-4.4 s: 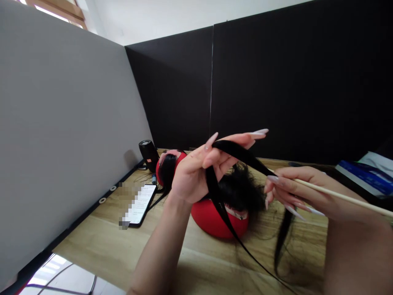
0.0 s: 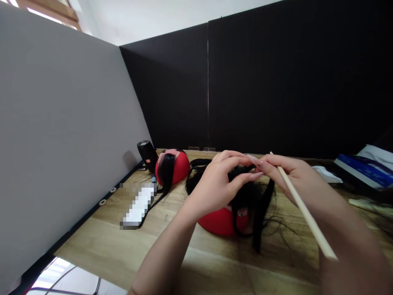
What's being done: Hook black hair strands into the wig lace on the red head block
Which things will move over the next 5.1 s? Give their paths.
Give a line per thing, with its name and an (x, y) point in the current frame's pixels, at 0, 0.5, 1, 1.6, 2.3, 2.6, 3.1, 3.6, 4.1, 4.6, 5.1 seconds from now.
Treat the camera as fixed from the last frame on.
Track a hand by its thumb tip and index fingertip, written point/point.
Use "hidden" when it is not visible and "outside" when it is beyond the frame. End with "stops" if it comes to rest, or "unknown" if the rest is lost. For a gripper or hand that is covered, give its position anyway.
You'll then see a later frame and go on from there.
wooden-handled ventilating hook: (300, 202) (297, 198) (337, 169) (337, 184) (323, 206) (313, 204) (339, 172) (344, 162) (336, 167) (332, 162) (340, 164)
long bundle of black hair strands: (268, 193) (269, 194) (283, 181) (283, 191) (273, 192) (274, 193) (286, 182) (293, 190) (292, 195) stops
left hand: (257, 175)/(259, 165) (246, 166)/(259, 163) (245, 167)/(255, 171) (233, 164)/(242, 154) (257, 170)/(264, 169) (259, 171)/(264, 170) (246, 166)/(245, 173) (237, 163)/(236, 164) (211, 181)/(217, 171) (149, 217)/(141, 202) (148, 216)/(139, 204)
right hand: (252, 161)/(257, 176) (256, 159)/(258, 175) (291, 138)/(284, 162) (274, 144)/(270, 164) (261, 156)/(261, 171) (261, 156)/(257, 168) (288, 137)/(283, 163) (308, 135)/(303, 160) (289, 138)/(282, 154) (292, 136)/(285, 153) (294, 134)/(289, 155)

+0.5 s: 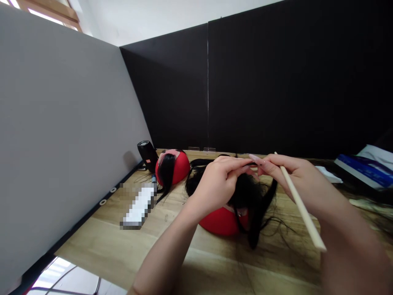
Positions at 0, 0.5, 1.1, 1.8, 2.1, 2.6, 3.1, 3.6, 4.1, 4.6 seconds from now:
wooden-handled ventilating hook: (297, 197) (337, 168) (337, 183) (323, 205) (313, 204) (339, 172) (344, 162) (336, 167) (332, 162) (340, 164)
long bundle of black hair strands: (269, 193) (283, 181) (283, 191) (273, 192) (274, 192) (286, 182) (293, 190) (292, 195) stops
left hand: (246, 166)/(259, 162) (245, 167)/(255, 171) (233, 164)/(242, 154) (257, 170)/(264, 168) (259, 171)/(264, 170) (246, 166)/(245, 173) (237, 163)/(237, 164) (211, 181)/(217, 171) (149, 217)/(141, 202) (148, 216)/(139, 204)
right hand: (256, 159)/(258, 174) (291, 137)/(284, 162) (274, 144)/(270, 164) (261, 156)/(261, 171) (261, 156)/(257, 168) (288, 137)/(283, 163) (308, 134)/(303, 160) (289, 138)/(282, 154) (292, 136)/(285, 153) (294, 134)/(289, 155)

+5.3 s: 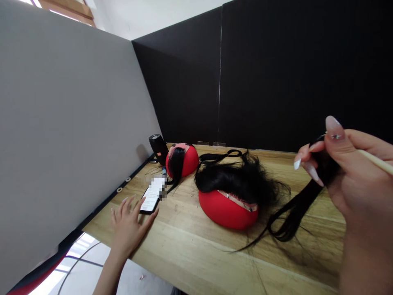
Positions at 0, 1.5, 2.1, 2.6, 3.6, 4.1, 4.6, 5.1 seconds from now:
wooden-handled ventilating hook: (365, 155) (372, 153) (373, 159) (372, 158) (387, 222) (356, 205) (329, 209) (330, 224)
long bundle of black hair strands: (309, 193) (308, 196) (309, 197) (309, 197) (281, 211) (248, 209) (228, 213) (253, 202)
left hand: (151, 212)/(143, 201) (148, 213)/(142, 210) (152, 214)/(150, 209) (155, 217)/(159, 211) (273, 190)/(283, 186) (238, 137)/(218, 165) (256, 164)/(247, 182) (258, 163)/(236, 189)
right hand: (320, 127)/(311, 150) (332, 124)/(321, 142) (320, 126)/(308, 148) (318, 126)/(306, 148) (271, 166)/(266, 189) (275, 185)/(277, 212) (280, 171)/(276, 151) (266, 188)/(259, 199)

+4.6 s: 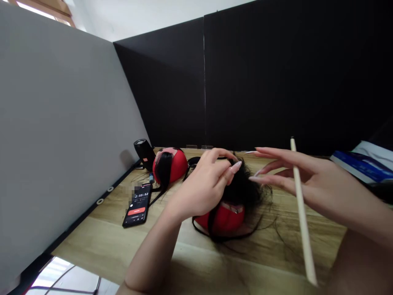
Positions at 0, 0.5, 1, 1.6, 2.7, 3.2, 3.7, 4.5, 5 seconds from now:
wooden-handled ventilating hook: (302, 206) (302, 222) (293, 220) (296, 224) (259, 216) outside (307, 201) (291, 216) (288, 211)
long bundle of black hair strands: (212, 220) (235, 206) (218, 227) (216, 224) (217, 221) (183, 208) (208, 263) (178, 260) (180, 260)
left hand: (237, 168)/(229, 186) (236, 168)/(217, 195) (249, 170)/(239, 192) (241, 168)/(228, 190) (237, 162)/(224, 182) (193, 148)/(183, 173) (243, 242)/(230, 245) (239, 241)/(227, 243) (240, 241)/(227, 244)
right hand: (259, 173)/(256, 154) (247, 190)/(242, 202) (248, 192)/(237, 159) (243, 190)/(231, 161) (234, 173)/(227, 155) (299, 142)/(280, 147) (271, 185)/(263, 201) (247, 206)/(247, 213) (248, 206)/(246, 210)

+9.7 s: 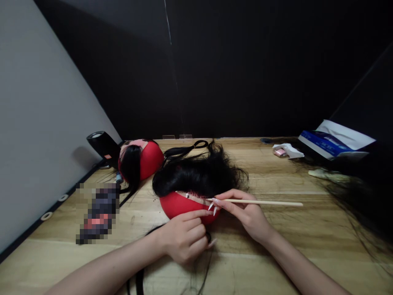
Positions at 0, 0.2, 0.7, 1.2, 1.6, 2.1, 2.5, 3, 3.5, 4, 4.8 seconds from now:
wooden-handled ventilating hook: (255, 202) (254, 201) (252, 199) (253, 201) (253, 201) (253, 200) (251, 199) (248, 196) (252, 197) (251, 207) (248, 206)
long bundle of black hair strands: (139, 277) (140, 277) (140, 277) (140, 276) (140, 276) (141, 275) (141, 275) (141, 275) (137, 276) (136, 256) (134, 255)
red head block with full black lace wig: (188, 193) (188, 193) (188, 193) (188, 193) (188, 193) (188, 193) (188, 193) (188, 193) (188, 193) (188, 211) (188, 208)
left hand: (211, 239)/(199, 244) (211, 238)/(200, 243) (211, 239)/(200, 244) (211, 238)/(200, 244) (211, 238)/(200, 243) (212, 238)/(200, 243) (212, 239)/(200, 243) (211, 238)/(199, 243) (206, 243)/(195, 245) outside/(188, 288) (209, 271)/(194, 269)
right hand: (218, 200)/(216, 200) (218, 201)/(215, 200) (219, 199)/(216, 199) (219, 200)/(216, 199) (219, 200)/(216, 199) (219, 200)/(216, 200) (220, 199)/(217, 199) (221, 195)/(216, 199) (224, 196)/(217, 202) (220, 214)/(211, 222) (220, 210)/(214, 224)

